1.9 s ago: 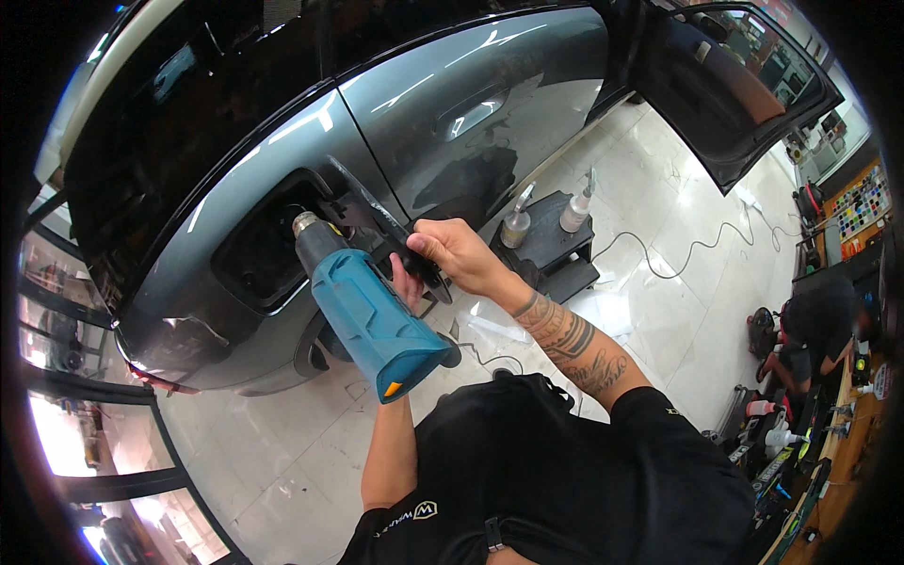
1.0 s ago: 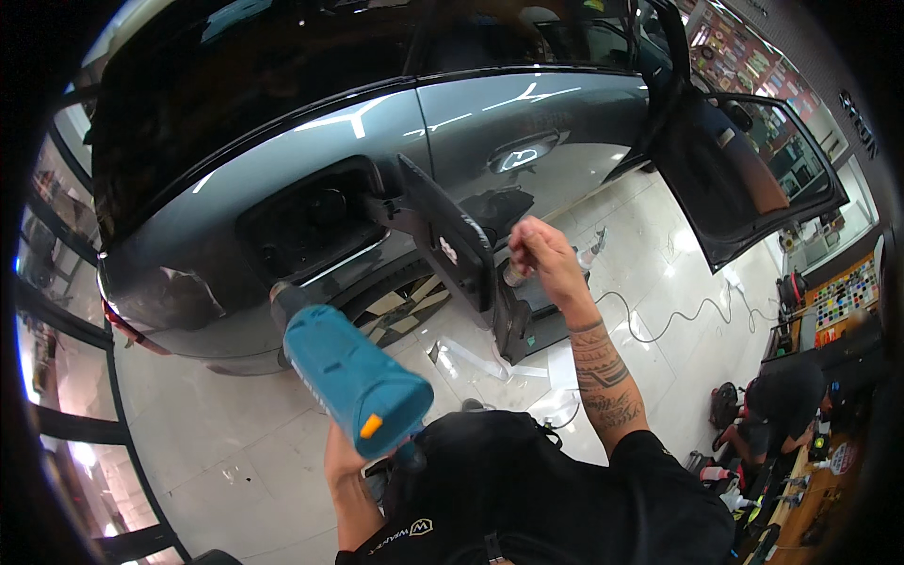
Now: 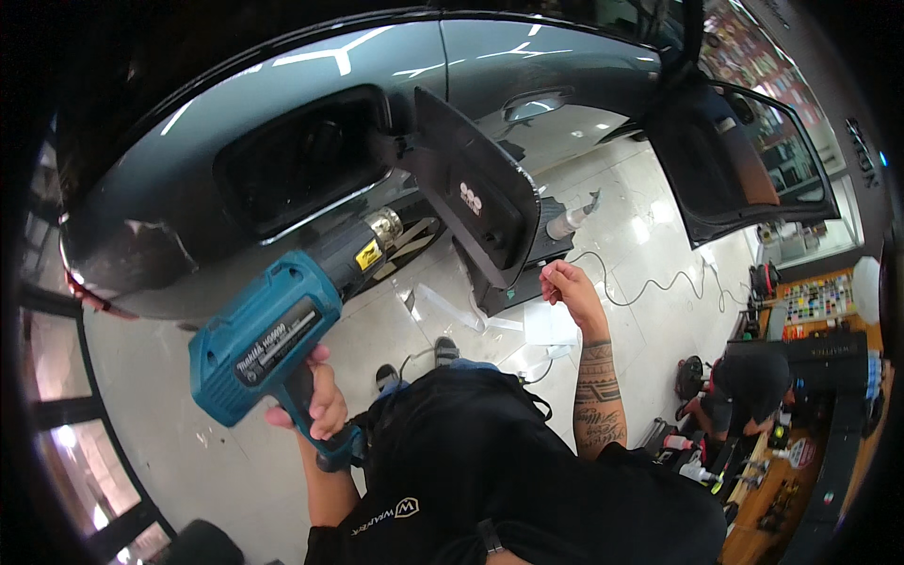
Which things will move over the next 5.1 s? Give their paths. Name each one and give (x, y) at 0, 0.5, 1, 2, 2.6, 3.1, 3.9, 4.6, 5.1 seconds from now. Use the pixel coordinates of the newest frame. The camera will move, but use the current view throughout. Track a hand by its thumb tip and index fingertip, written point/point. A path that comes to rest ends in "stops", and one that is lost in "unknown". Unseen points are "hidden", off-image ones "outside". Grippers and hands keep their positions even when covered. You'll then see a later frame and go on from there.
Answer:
teal Makita heat gun: (282, 318) (352, 358) (369, 338) (365, 287) (333, 225) (352, 249) (493, 396) (539, 269) (529, 242)
left hand: (263, 421)/(321, 342) (329, 428)/(395, 380) (345, 414)/(412, 364) (301, 337)/(378, 325) (304, 272)/(364, 249) (312, 294)/(377, 279) (434, 424)/(467, 389) (401, 361)/(398, 348) (340, 479)/(329, 474)
right hand: (545, 271)/(543, 279) (534, 264)/(534, 273) (534, 289)/(539, 300) (531, 400)/(532, 411) (537, 406)/(536, 417) (529, 421)/(528, 430) (516, 431)/(513, 439) (551, 287)/(553, 275) (549, 255)/(542, 242)

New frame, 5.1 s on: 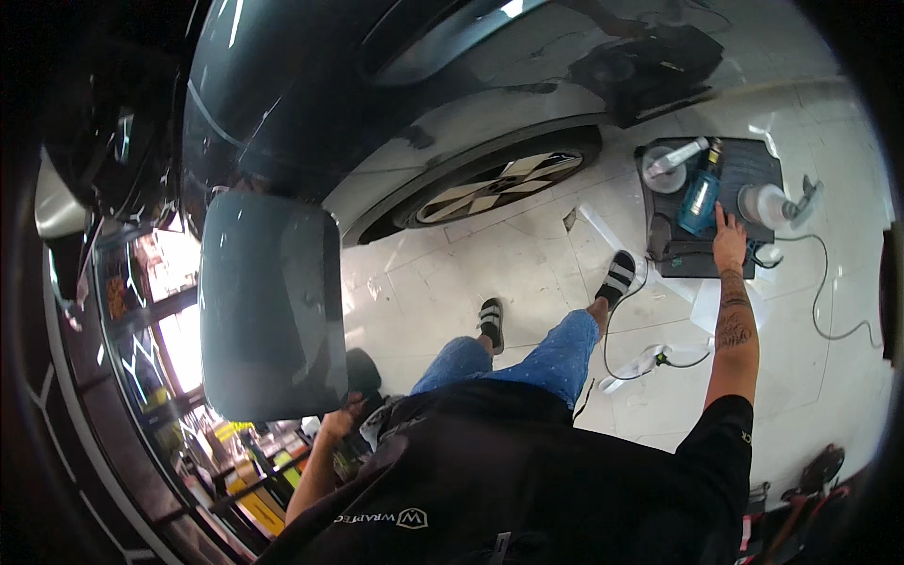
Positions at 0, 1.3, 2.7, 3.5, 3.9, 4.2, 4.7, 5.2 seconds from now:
teal Makita heat gun: (699, 198) (612, 244) stops
left hand: (350, 405)/(351, 397) (268, 424)/(225, 340) (442, 249)/(453, 242) (355, 242)/(327, 240) (368, 243)/(389, 226) (342, 287)/(305, 291) (358, 288)/(357, 284) (395, 334)/(376, 334)
right hand: (719, 232)/(716, 207) (293, 369)/(307, 310) (227, 285)/(268, 213) (214, 355)/(185, 282) unknown

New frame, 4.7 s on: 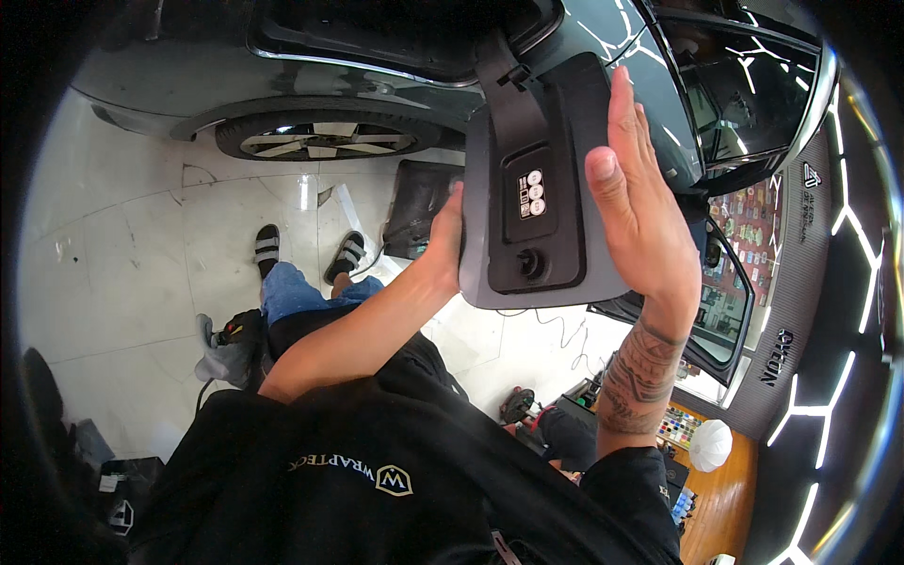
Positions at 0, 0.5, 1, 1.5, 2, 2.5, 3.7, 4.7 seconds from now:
left hand: (470, 181)/(517, 185) (475, 237)/(508, 230) (493, 269)/(531, 252) (433, 298)/(481, 270) (437, 289)/(475, 265) (431, 281)/(470, 272) (450, 169)/(491, 169) (554, 204)/(548, 172)
right hand: (585, 160)/(625, 78) (620, 150)/(611, 64) (709, 197)/(563, 79) (669, 196)/(547, 54) (627, 190)/(525, 60) (643, 254)/(476, 91) (692, 301)/(598, 190) (685, 343)/(637, 252)

